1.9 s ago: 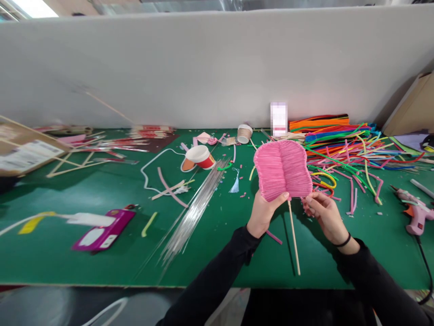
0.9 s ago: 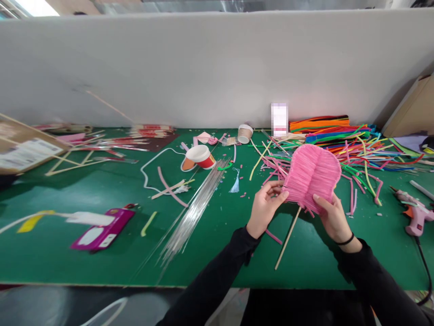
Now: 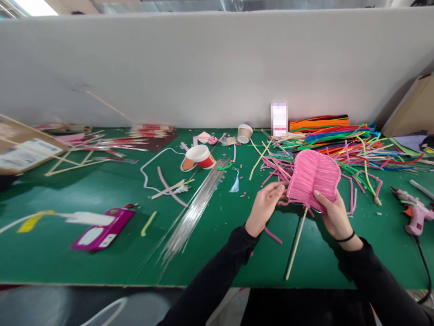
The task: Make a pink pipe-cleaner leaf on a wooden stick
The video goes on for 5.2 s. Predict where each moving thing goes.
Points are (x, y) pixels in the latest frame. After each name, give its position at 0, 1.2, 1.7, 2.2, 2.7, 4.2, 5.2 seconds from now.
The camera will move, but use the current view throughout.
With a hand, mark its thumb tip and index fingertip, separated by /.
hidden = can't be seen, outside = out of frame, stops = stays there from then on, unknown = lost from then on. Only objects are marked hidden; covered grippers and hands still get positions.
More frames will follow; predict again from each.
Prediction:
pink pipe-cleaner leaf on wooden stick: (313, 183) (314, 184) (314, 183) (312, 184) (302, 189) (266, 168) (295, 180)
short pink pipe cleaner: (351, 195) (351, 195) (351, 195) (351, 195) (351, 195) (357, 195) (299, 203)
left hand: (287, 188)/(289, 185) (287, 191)/(286, 181) (289, 191)/(290, 188) (287, 189)/(289, 185) (295, 197)/(297, 191) (261, 179)/(260, 176) (287, 184)/(294, 183)
right hand: (316, 191)/(320, 182) (316, 190)/(320, 183) (316, 190)/(317, 185) (314, 191)/(315, 185) (314, 192)/(309, 185) (350, 193)/(358, 197) (302, 205)/(292, 204)

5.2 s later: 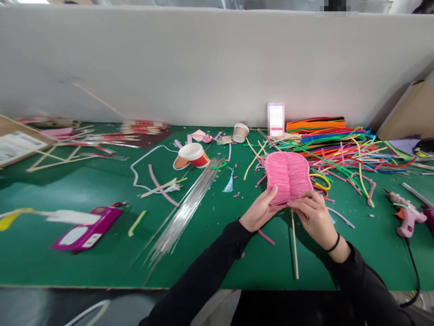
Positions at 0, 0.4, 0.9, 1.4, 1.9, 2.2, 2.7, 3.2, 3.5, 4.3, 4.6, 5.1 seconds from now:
pink pipe-cleaner leaf on wooden stick: (289, 181) (290, 182) (287, 182) (302, 168) (302, 189) (305, 191) (302, 191) (297, 204) (297, 219) stops
short pink pipe cleaner: (292, 205) (294, 204) (309, 192) (323, 155) (314, 166) (322, 164) (317, 160) (306, 174) (300, 187) (300, 187) (301, 185) (300, 188)
left hand: (281, 185)/(289, 184) (283, 187)/(290, 186) (280, 191)/(278, 174) (265, 176)/(244, 144) (309, 171)/(298, 135) (314, 180)/(308, 140) (310, 178)/(307, 141) (301, 179)/(293, 158) (299, 189)/(293, 173) (297, 184)/(292, 170) stops
right hand: (295, 206)/(286, 205) (297, 203)/(292, 202) (320, 194)/(315, 187) (324, 162)/(322, 162) (319, 168)/(318, 169) (314, 167)/(315, 169) (307, 153)/(310, 162) (326, 172)/(325, 174) (309, 189)/(307, 189) (310, 188)/(307, 187) (315, 188)/(307, 186) (308, 196)/(301, 195)

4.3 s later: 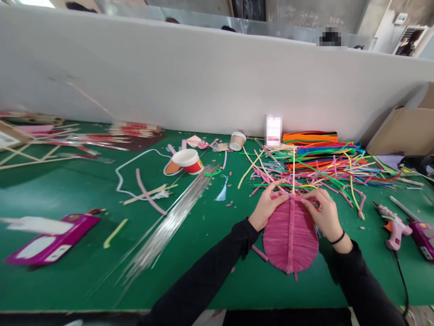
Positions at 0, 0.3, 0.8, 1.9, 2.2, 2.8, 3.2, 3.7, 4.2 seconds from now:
pink pipe-cleaner leaf on wooden stick: (291, 232) (292, 230) (292, 233) (294, 190) (284, 211) stops
left hand: (292, 195)/(287, 180) (293, 194)/(287, 181) (292, 194)/(287, 180) (288, 205)/(293, 200) (275, 242)/(290, 224) (277, 241)/(285, 222) (264, 241)/(283, 219) (287, 227)/(292, 210) (287, 229)/(288, 208)
right hand: (304, 199)/(302, 198) (309, 199)/(301, 197) (303, 207)/(295, 206) (317, 196)/(311, 197) (302, 232)/(299, 234) (301, 234)/(298, 234) (301, 234)/(297, 235) (293, 230)/(288, 230) (291, 231)/(289, 231)

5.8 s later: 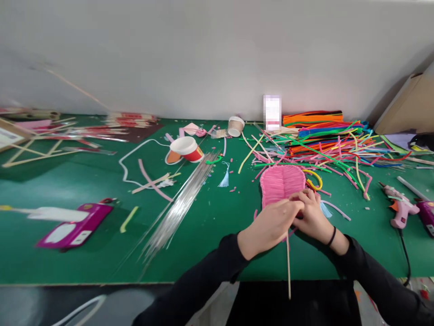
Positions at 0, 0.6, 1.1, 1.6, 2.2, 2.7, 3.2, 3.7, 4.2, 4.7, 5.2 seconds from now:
pink pipe-cleaner leaf on wooden stick: (283, 192) (284, 191) (284, 192) (284, 193) (284, 192) (284, 192) (284, 191) (285, 190) (285, 189) (283, 182) (281, 178)
left hand: (293, 217)/(302, 214) (292, 216)/(296, 192) (292, 225)/(297, 191) (295, 222)/(297, 189) (289, 215)/(293, 195) (291, 216)/(294, 192) (285, 210)/(294, 196) (276, 211)/(284, 202) (273, 195)/(254, 176) (285, 193)/(283, 181) (289, 200)/(285, 182)
right hand: (288, 217)/(285, 214) (289, 211)/(288, 214) (288, 211)/(286, 214) (287, 211)/(286, 215) (291, 214)/(288, 205) (292, 212)/(291, 212) (292, 208)/(291, 209) (301, 204)/(301, 210) (301, 201)/(301, 204) (301, 202)/(299, 204) (302, 206)/(293, 206)

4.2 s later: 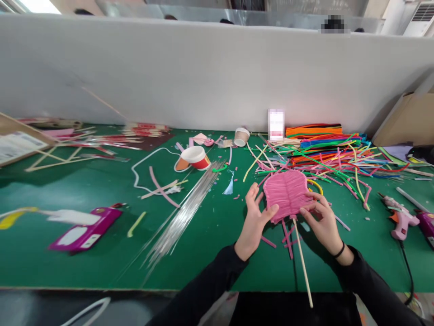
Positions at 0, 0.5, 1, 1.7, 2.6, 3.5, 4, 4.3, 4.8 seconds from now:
pink pipe-cleaner leaf on wooden stick: (287, 197) (285, 190) (283, 186) (283, 186) (276, 181) (278, 182) (273, 180) (278, 181) (283, 183)
left hand: (275, 203)/(258, 184) (287, 201)/(285, 189) (290, 207)/(287, 190) (289, 207)/(287, 190) (285, 204)/(280, 191) (285, 202)/(282, 198) (284, 199)/(280, 186) (290, 207)/(284, 190) (295, 207)/(292, 188)
right hand: (302, 209)/(302, 212) (302, 210)/(300, 212) (303, 214)/(295, 213) (304, 213)/(295, 213) (299, 216)/(296, 211) (286, 217)/(284, 216) (300, 206)/(300, 211) (292, 206)/(294, 206) (297, 203)/(297, 204)

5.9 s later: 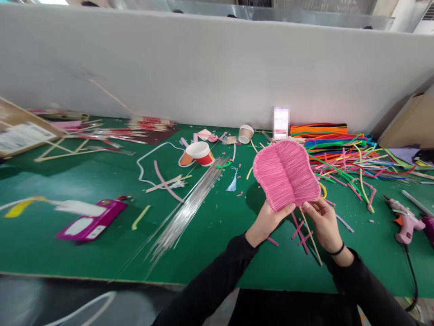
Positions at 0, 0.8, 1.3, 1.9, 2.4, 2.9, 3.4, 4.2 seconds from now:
pink pipe-cleaner leaf on wooden stick: (286, 177) (285, 180) (292, 179) (297, 182) (298, 182) (293, 189) stops
left hand: (296, 203)/(293, 190) (281, 188)/(288, 187) (285, 194)/(291, 184) (288, 195)/(296, 190) (294, 199)/(300, 197) (297, 206)/(289, 184) (296, 209)/(286, 185) (292, 210)/(287, 187)
right hand: (305, 204)/(304, 198) (311, 202)/(309, 203) (297, 207)/(295, 209) (294, 210)/(293, 211) (293, 212)/(293, 209) (301, 205)/(301, 206) stops

